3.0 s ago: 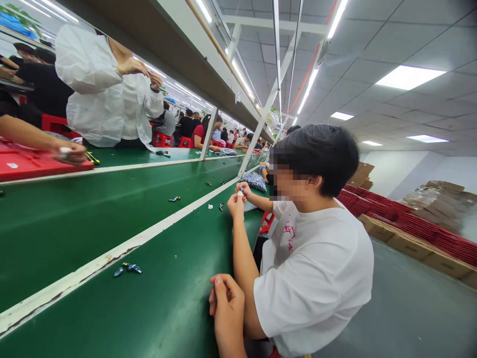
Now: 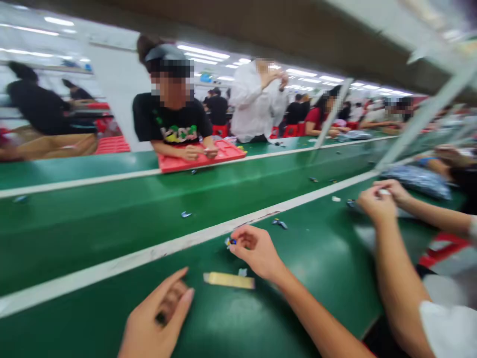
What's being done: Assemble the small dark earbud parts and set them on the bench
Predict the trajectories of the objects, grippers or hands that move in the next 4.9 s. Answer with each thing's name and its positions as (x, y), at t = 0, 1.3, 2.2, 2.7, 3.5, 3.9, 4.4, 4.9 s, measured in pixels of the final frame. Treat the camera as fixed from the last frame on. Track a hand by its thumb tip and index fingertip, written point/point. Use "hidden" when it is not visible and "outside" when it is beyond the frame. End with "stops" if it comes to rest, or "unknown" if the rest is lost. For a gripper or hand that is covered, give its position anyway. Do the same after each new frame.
dark blue earbud: (231, 243) (201, 292) (202, 301) (203, 302) (201, 320) (204, 314) (200, 296) (202, 294)
right hand: (225, 240)/(229, 237) (201, 292)/(198, 288) (201, 295)/(203, 293) (201, 297)/(202, 296) (196, 320)/(201, 318) (198, 315)/(200, 311) (200, 297)/(204, 295) (200, 293)/(203, 313)

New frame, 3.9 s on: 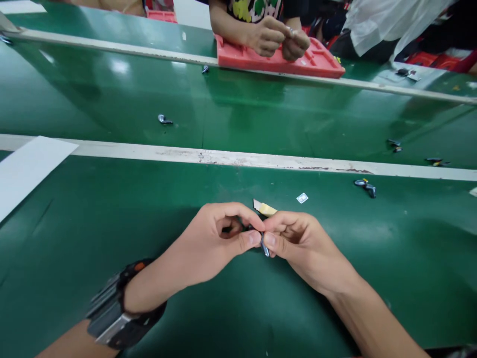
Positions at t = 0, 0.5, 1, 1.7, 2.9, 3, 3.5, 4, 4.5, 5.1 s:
dark blue earbud: (264, 244) (262, 222) (262, 221) (263, 223) (270, 226) (270, 225) (270, 223) (271, 227) (271, 223) (275, 228)
left hand: (262, 236)/(263, 235) (256, 228)/(270, 222) (254, 224)/(273, 216) (253, 224)/(273, 215) (255, 229)/(287, 224) (255, 229)/(286, 223) (259, 229)/(279, 215) (262, 231)/(285, 221) (262, 228)/(282, 217) (258, 230)/(285, 224)
right hand: (258, 242)/(259, 237) (264, 225)/(264, 222) (262, 219)/(256, 238) (266, 221)/(262, 242) (273, 223)/(270, 249) (272, 222)/(271, 250) (275, 222)/(271, 249) (275, 224)/(280, 257) (277, 223)/(274, 249) (279, 224)/(274, 254)

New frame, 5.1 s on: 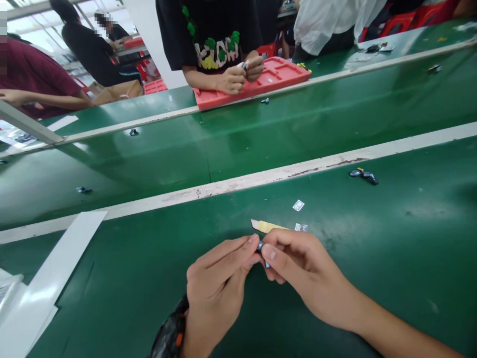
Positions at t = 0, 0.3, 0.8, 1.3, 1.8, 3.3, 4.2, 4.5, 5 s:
dark blue earbud: (262, 250) (258, 250) (259, 251) (260, 253) (260, 254) (261, 258) (260, 257) (261, 257) (257, 261)
left hand: (251, 254)/(267, 245) (255, 253)/(263, 239) (258, 254)/(261, 247) (258, 260)/(260, 252) (256, 263)/(262, 259) (258, 261)/(272, 255) (259, 256)/(270, 251) (254, 253)/(271, 245) (251, 260)/(268, 246)
right hand: (260, 246)/(267, 275) (256, 252)/(268, 276) (262, 246)/(279, 278) (262, 248)/(280, 281) (263, 250)/(271, 279) (263, 256)/(272, 285) (258, 251)/(272, 281) (261, 253)/(268, 274) (257, 257)/(261, 279)

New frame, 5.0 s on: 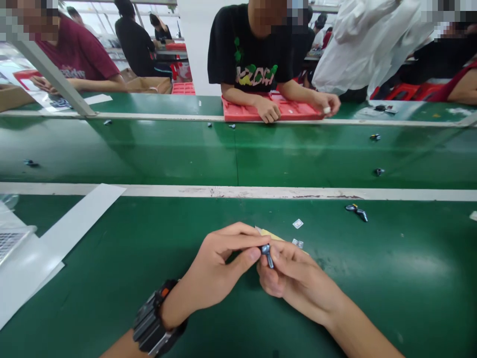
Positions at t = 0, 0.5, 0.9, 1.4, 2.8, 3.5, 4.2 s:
dark blue earbud: (267, 254) (270, 255) (267, 253) (259, 256) (256, 265) (258, 250) (265, 248)
left hand: (261, 252)/(277, 243) (257, 256)/(281, 246) (257, 252)/(276, 243) (262, 256)/(273, 243) (269, 265)/(287, 256) (247, 254)/(253, 272) (239, 264)/(242, 277)
right hand: (269, 250)/(267, 268) (267, 251)/(263, 269) (267, 247)/(264, 271) (266, 252)/(262, 276) (273, 266)/(274, 287) (258, 259)/(261, 276) (255, 264)/(249, 276)

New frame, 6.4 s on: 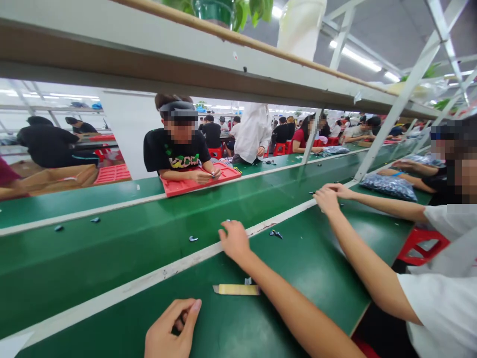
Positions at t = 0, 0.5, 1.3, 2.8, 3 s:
dark blue earbud: (277, 234) (248, 263) (222, 318) stops
right hand: (220, 230)/(223, 223) (241, 254)/(242, 262) (210, 305)/(209, 312) (214, 303)/(214, 304) (215, 304)/(214, 305)

